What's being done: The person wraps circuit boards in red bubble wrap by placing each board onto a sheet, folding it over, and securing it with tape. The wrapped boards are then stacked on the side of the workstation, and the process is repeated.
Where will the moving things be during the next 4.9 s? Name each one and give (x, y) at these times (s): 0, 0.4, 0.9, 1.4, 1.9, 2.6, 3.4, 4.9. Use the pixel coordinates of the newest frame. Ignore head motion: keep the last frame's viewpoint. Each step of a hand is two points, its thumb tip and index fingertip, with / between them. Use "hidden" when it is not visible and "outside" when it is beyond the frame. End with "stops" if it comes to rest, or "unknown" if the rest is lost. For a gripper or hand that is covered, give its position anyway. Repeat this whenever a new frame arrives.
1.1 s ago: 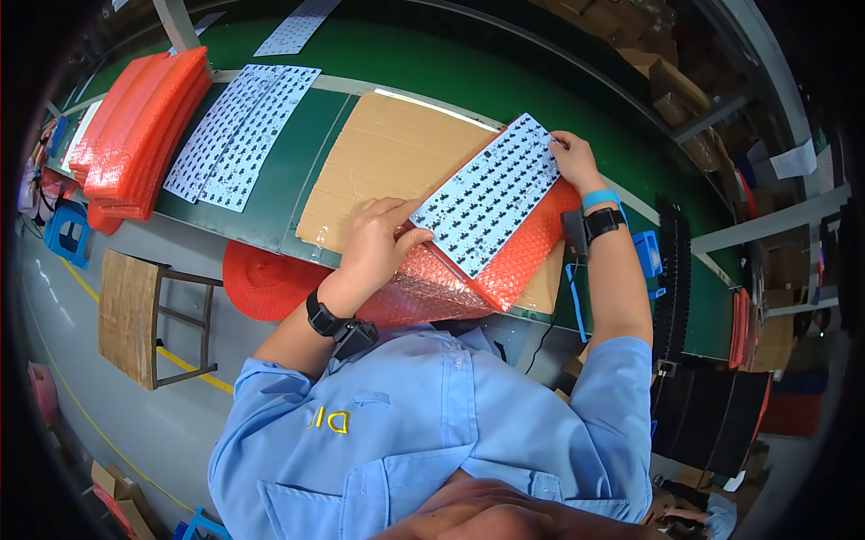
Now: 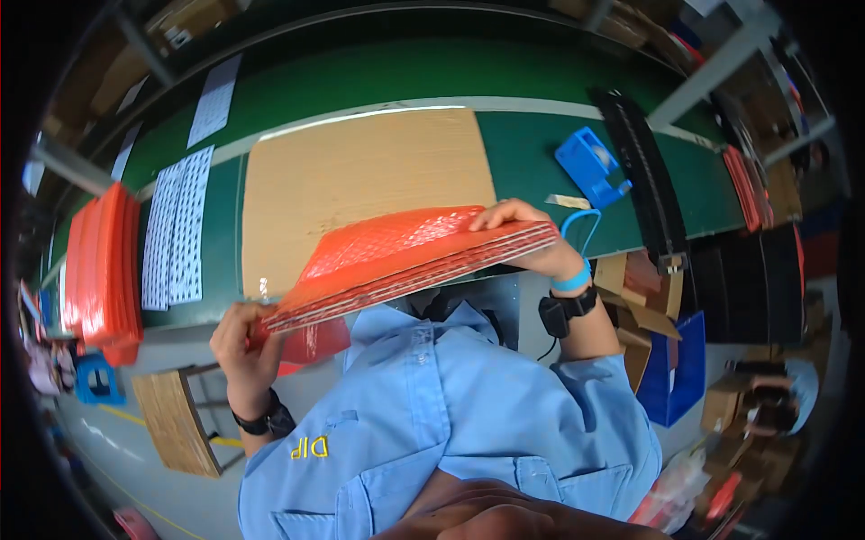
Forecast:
stack of circuit boards in red bubble wrap: (409, 274) (434, 261) (525, 97) (440, 163) (403, 169) (427, 156) (444, 125) (443, 146)
red bubble wrap strip: (378, 239) (393, 234) (359, 251) (367, 288) (353, 311) (366, 290) stops
white circuit board: (214, 100) (214, 100) (214, 100) (214, 100) (214, 100) (315, 63) (267, 165) (267, 165)
white circuit board: (126, 151) (126, 151) (126, 151) (126, 151) (126, 151) (126, 151) (126, 151) (214, 217)
left hand: (281, 323)/(265, 315) (291, 314)/(271, 306) (292, 353)/(287, 352) (298, 337)/(305, 323) (297, 352)/(305, 351) (327, 86)/(279, 80) (164, 189)/(166, 201) (174, 268)/(195, 256)
right hand: (492, 254)/(499, 223) (507, 259)/(502, 219) (659, 65)/(635, 27) (394, 166)/(401, 142) (351, 236)/(358, 195) (361, 247)/(361, 202) (375, 216)/(378, 178) (393, 235)/(395, 208)

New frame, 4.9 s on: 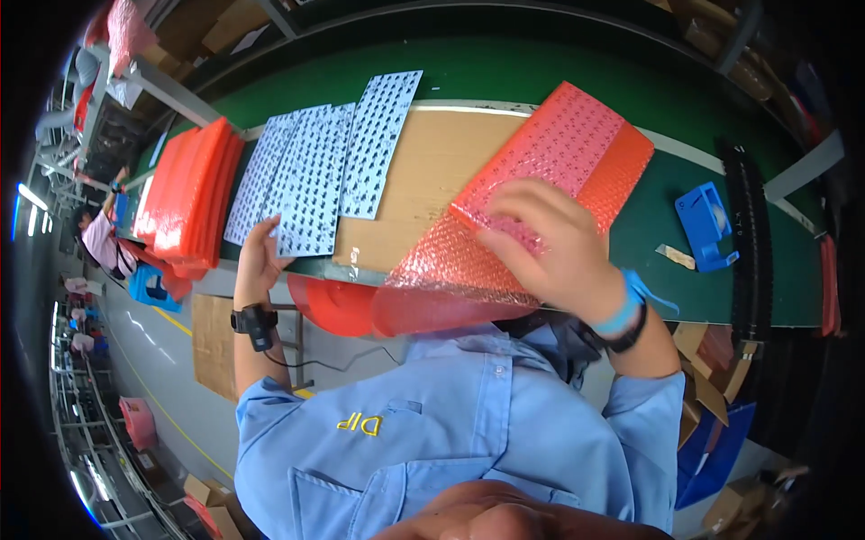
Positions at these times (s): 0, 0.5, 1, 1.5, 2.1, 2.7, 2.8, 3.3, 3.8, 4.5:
stack of circuit boards in red bubble wrap: (561, 173) (557, 210) (583, 142) (582, 137) (582, 137) (598, 138) (589, 131) (581, 142) (571, 160) (540, 201)
red bubble wrap strip: (446, 277) (446, 277) (446, 277) (500, 262) (505, 251) (509, 270) (492, 292) (397, 288) (418, 316) hidden
small blade with taped handle: (676, 255) (676, 255) (653, 244) (503, 210) (641, 272) (684, 272) stops
left hand: (263, 218)/(286, 211) (474, 257)/(501, 228) (543, 193)/(560, 150) (483, 257)/(516, 186) (478, 249)/(492, 173) (489, 245)/(490, 237) (472, 266)/(474, 256) (415, 239)/(431, 206) (456, 252)/(467, 246) (490, 300)/(504, 283)
right hand: (494, 248)/(501, 223) outside (666, 250)/(665, 247) (529, 229)/(524, 211) (649, 290)/(650, 276) (515, 167)/(517, 134) (516, 163)/(514, 130) (510, 190)/(505, 147) (548, 292)/(552, 263) (579, 250)/(585, 250)

